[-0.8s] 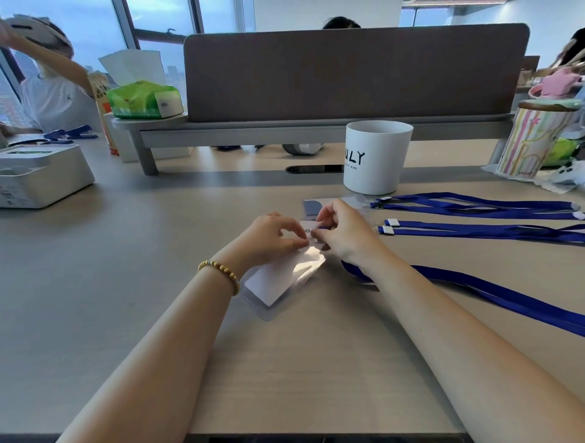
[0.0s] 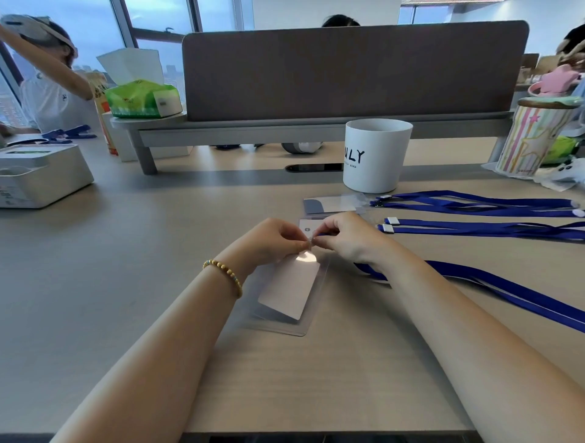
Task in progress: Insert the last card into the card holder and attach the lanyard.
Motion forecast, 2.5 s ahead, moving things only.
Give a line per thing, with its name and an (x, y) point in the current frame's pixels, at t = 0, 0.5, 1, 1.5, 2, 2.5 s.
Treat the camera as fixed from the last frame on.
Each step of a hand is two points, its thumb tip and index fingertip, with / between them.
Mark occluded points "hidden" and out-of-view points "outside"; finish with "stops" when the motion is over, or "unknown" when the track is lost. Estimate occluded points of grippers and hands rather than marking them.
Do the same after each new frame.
clear card holder with white card: (291, 288) (297, 256) (295, 254) (328, 225) stops
blue lanyard: (466, 276) (472, 275) (512, 262) (491, 211) (495, 216) (497, 222)
left hand: (311, 242)/(312, 246) (308, 236)/(293, 232) (315, 216)/(296, 235) (343, 196)/(319, 217) (341, 201)/(321, 211) (343, 198)/(331, 201)
right hand: (311, 237)/(307, 239) (328, 214)/(326, 218) (427, 237)/(414, 242) (522, 207)/(519, 192) (519, 213)/(541, 202) (560, 216)/(565, 205)

